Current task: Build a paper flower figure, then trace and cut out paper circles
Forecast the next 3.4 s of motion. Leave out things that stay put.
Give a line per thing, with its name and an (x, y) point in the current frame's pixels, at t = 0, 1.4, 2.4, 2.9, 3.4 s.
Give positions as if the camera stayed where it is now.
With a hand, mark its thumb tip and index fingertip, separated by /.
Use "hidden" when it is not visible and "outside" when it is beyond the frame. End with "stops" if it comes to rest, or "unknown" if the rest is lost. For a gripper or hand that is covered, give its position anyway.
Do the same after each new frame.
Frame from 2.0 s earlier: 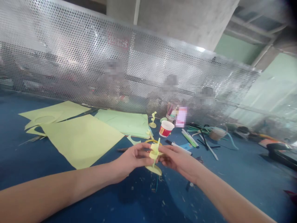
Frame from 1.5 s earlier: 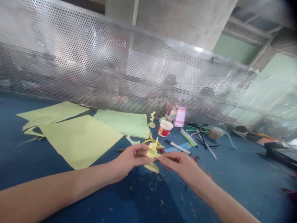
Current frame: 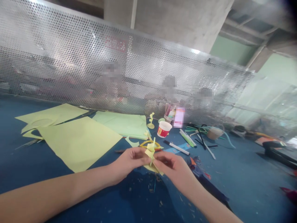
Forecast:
blue hot glue gun: (206, 180) (204, 176) (214, 169) (203, 172) (191, 177)
right hand: (154, 162)/(151, 161) (196, 168)/(201, 166) (212, 181)/(203, 184) unknown

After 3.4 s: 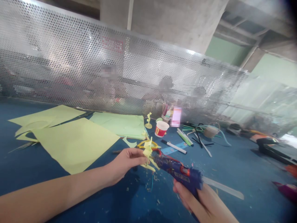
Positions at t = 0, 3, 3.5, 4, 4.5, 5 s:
blue hot glue gun: (182, 173) (210, 178) (207, 182) stops
right hand: (178, 185)/(173, 182) (201, 178)/(200, 170) (153, 162)/(152, 161) (153, 162)/(153, 163) (151, 158)/(152, 160) (155, 159)/(154, 156)

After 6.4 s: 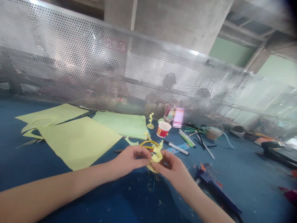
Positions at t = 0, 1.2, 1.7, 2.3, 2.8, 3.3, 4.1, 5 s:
yellow paper spiral figure with round base: (156, 157) (152, 159) (151, 157) (152, 159) (152, 160) (152, 161) (153, 163) (159, 157)
left hand: (152, 161)/(152, 160) (154, 165)/(155, 159) (152, 157)/(154, 153) (153, 158)/(155, 156) (154, 159)/(156, 157) (153, 159)/(155, 159) (155, 162)/(157, 159) (156, 162)/(154, 158)
right hand: (152, 163)/(154, 159) (153, 165)/(154, 159) (160, 160)/(156, 157) (157, 166)/(156, 166) (159, 164)/(157, 167) (162, 160)/(159, 162) (157, 165)/(153, 163) (159, 158)/(159, 158)

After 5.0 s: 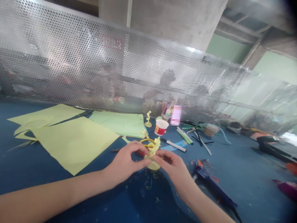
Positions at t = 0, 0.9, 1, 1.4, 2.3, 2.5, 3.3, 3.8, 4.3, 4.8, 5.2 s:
yellow paper spiral figure with round base: (154, 155) (152, 150) (152, 149) (156, 150) (163, 152) (162, 150) (162, 143) (160, 143) (151, 148) (144, 167) (140, 176)
left hand: (150, 160)/(148, 157) (150, 158)/(148, 155) (150, 158)/(149, 154) (153, 158)/(152, 153) (159, 162)/(159, 159) (156, 154)/(158, 156) (156, 162)/(156, 142) (148, 141)/(150, 139) (143, 130)/(145, 129) (138, 142)/(141, 142) (134, 157)/(143, 153)
right hand: (153, 156)/(153, 156) (155, 156)/(155, 158) (156, 157)/(155, 158) (158, 158)/(158, 159) (161, 127)/(160, 131) (161, 125)/(161, 129) (164, 122)/(165, 130) (163, 125)/(160, 125) (157, 129)/(150, 127) (149, 149)/(143, 150) (150, 156)/(143, 153)

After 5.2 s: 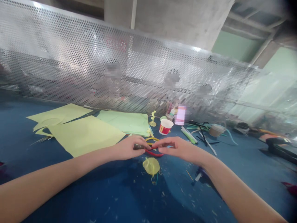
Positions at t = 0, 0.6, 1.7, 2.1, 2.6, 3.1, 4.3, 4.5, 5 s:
yellow paper spiral figure with round base: (151, 166) (151, 166) (155, 163) (154, 163) (154, 164) (153, 164) (155, 160) (159, 161) (162, 162)
left hand: (144, 151)/(152, 149) (143, 163)/(157, 160) (151, 166)/(150, 166) (150, 167)/(148, 167) (149, 169)/(150, 165) (149, 166)/(148, 166) (150, 162)/(150, 162) (153, 162)/(153, 163) (156, 163)/(156, 164)
right hand: (159, 150)/(152, 148) (165, 156)/(160, 156) (159, 166)/(156, 167) (158, 168)/(156, 166) (159, 166)/(156, 165) (174, 149)/(173, 150) (147, 128)/(147, 125) (151, 128)/(151, 125) (178, 127)/(178, 126)

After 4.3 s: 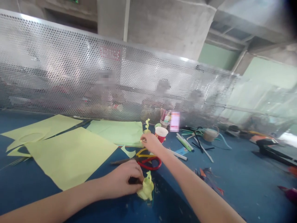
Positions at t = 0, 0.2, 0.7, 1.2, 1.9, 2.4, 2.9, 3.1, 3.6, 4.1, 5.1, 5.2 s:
yellow paper spiral figure with round base: (147, 186) (150, 188) (153, 188) (153, 186) (151, 187) (142, 182) (140, 172) (140, 174) (141, 180) (143, 185) (148, 183) (149, 183)
paper spiral figure with pale green base: (158, 126) (158, 126) (158, 126) (158, 126) (163, 127) (153, 124) (147, 120) (142, 125) stops
small yellow paper circle: hidden hidden (151, 144) (151, 144) (151, 144) (151, 144) (151, 144) (151, 144) (151, 144) (151, 143) (158, 174) (160, 172)
left hand: (141, 187)/(142, 188) (145, 188)/(145, 189) (148, 188)/(149, 190) (147, 186)/(148, 187) (146, 187)/(146, 188) (138, 182)/(139, 182) (134, 177)/(136, 176) (135, 177)/(137, 176) (137, 182)/(139, 182) (138, 187)/(139, 187) (144, 182)/(147, 182) (144, 179)/(148, 178)
right hand: (140, 142)/(140, 138) (144, 142)/(144, 138) (172, 138)/(172, 136) unknown

